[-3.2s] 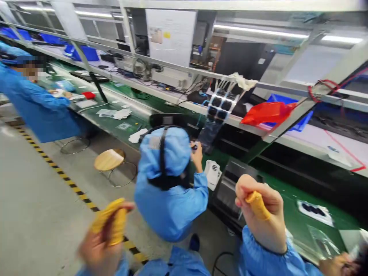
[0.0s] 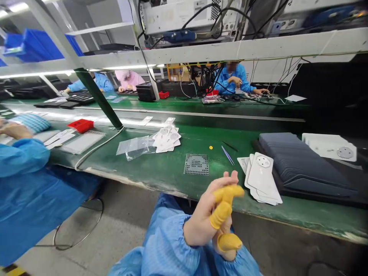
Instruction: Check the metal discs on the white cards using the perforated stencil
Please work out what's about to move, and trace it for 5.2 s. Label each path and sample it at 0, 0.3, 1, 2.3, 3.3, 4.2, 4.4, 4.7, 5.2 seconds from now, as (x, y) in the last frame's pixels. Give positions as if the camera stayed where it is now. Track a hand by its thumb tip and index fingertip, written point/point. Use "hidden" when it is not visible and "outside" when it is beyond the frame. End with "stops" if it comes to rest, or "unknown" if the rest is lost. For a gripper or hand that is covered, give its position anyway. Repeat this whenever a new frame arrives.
left hand: (234, 217)/(245, 194) (238, 245)/(241, 209) (193, 124)/(195, 123) (183, 205)/(173, 215) (169, 220)/(161, 224) (162, 238)/(160, 231) (154, 252)/(154, 242) (172, 231)/(170, 231) (157, 243)/(160, 238)

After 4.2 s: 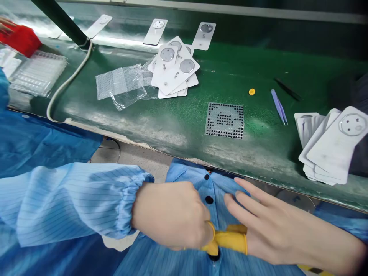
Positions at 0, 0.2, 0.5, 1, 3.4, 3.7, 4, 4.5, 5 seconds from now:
clear sheet with black dots (perforated stencil): (225, 120) (225, 120) (225, 120) (225, 120) (225, 120) (225, 120) (221, 120) (223, 111) (225, 109)
white card with metal disc: (204, 35) (204, 35) (204, 35) (204, 35) (226, 46) (212, 58) (192, 76) (209, 122) (213, 119)
left hand: (192, 237)/(187, 234) (184, 257)/(183, 250) (206, 233)/(202, 231) (186, 244)/(191, 247) (236, 33)/(228, 31) unknown
right hand: (236, 225)/(243, 231) (238, 246)/(232, 236) (232, 238)/(233, 230) (229, 246)/(223, 234) (257, 116)/(260, 124) (314, 100)/(285, 87) (226, 128)/(228, 112) (232, 119)/(232, 108) (230, 121)/(220, 114)

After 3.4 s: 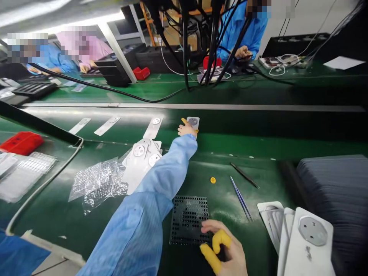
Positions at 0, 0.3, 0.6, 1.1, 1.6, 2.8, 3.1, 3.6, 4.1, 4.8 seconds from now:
clear sheet with black dots (perforated stencil): (190, 220) (190, 220) (186, 222) (178, 228) (181, 221) (162, 223) stops
white card with metal disc: (193, 127) (178, 145) (155, 175) (149, 253) (156, 238) (142, 265) (139, 272) outside stops
right hand: (208, 241)/(213, 252) (246, 241)/(224, 208) (190, 238)/(189, 217) (185, 243)/(183, 233) (189, 237)/(178, 227) (178, 264)/(172, 246) (179, 274)/(169, 251) outside/(170, 263) outside/(172, 272) outside/(170, 253)

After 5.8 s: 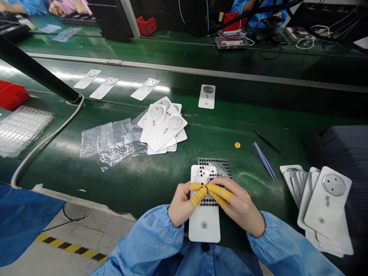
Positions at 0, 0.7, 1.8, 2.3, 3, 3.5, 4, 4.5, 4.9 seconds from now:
clear sheet with black dots (perforated stencil): (214, 181) (218, 177) (218, 177) (218, 177) (218, 177) (233, 173) (222, 173) (222, 177) (210, 171)
white card with metal disc: (204, 204) (192, 202) (218, 217) (351, 210) (334, 206) stops
white card with metal disc: (207, 97) (207, 97) (207, 97) (207, 97) (227, 91) (214, 150) (222, 177) (220, 180) (193, 184)
left hand: (212, 191)/(214, 191) (191, 201)/(178, 172) (223, 214)/(214, 191) (215, 151)/(215, 131) (233, 93)/(228, 88) (207, 161)/(206, 158) (219, 185)/(222, 182) (214, 188)/(219, 188) (190, 193)/(174, 162)
right hand: (218, 194)/(210, 190) (220, 190)/(218, 187) (220, 211)/(210, 195) (354, 198)/outside (232, 188)/(235, 170) (239, 179)/(241, 162) (227, 188)/(219, 180) (221, 187)/(217, 183) (230, 184)/(228, 180)

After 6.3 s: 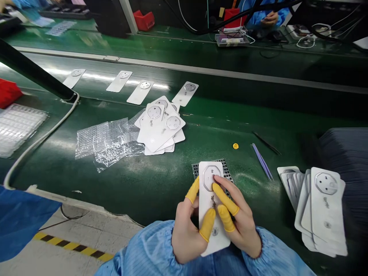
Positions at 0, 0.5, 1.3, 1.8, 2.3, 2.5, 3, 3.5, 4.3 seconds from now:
clear sheet with black dots (perforated stencil): (212, 170) (212, 170) (213, 182) (210, 186) (211, 184) (211, 184) (206, 172) stops
white card with metal disc: (214, 207) (208, 207) (160, 190) (210, 203) (214, 206) (214, 207) (195, 206) (215, 219) (217, 209)
left hand: (221, 223)/(208, 188) (215, 189)/(211, 183) (163, 174)/(142, 154) (205, 187)/(207, 186) (208, 188)/(211, 183) (208, 188)/(211, 184) (186, 195)/(182, 170) (212, 215)/(214, 219) (215, 206)/(221, 197)
right hand: (220, 208)/(215, 188) (225, 201)/(229, 184) (223, 188)/(219, 176) (224, 193)/(218, 182) (214, 188)/(210, 182) (212, 187)/(209, 182) (220, 190)/(217, 183) (224, 216)/(210, 206) (221, 205)/(222, 188)

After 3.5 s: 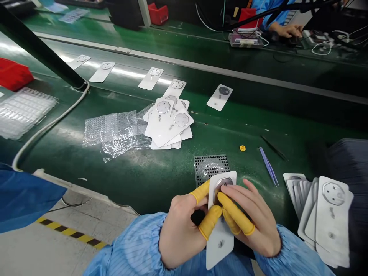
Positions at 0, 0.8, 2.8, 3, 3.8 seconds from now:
clear sheet with black dots (perforated stencil): (211, 169) (211, 169) (211, 169) (225, 175) (217, 176)
white card with metal disc: (220, 218) (222, 208) (327, 225) stops
white card with metal disc: (220, 97) (220, 97) (231, 94) (186, 151) (210, 177)
left hand: (221, 213)/(223, 218) (224, 205)/(230, 197) (234, 97)/(230, 81) (204, 148)/(200, 149) (218, 181)/(215, 185)
right hand: (232, 215)/(219, 205) (228, 204)/(233, 188) (228, 185)/(224, 178) (237, 181)/(235, 173) (223, 184)/(220, 176)

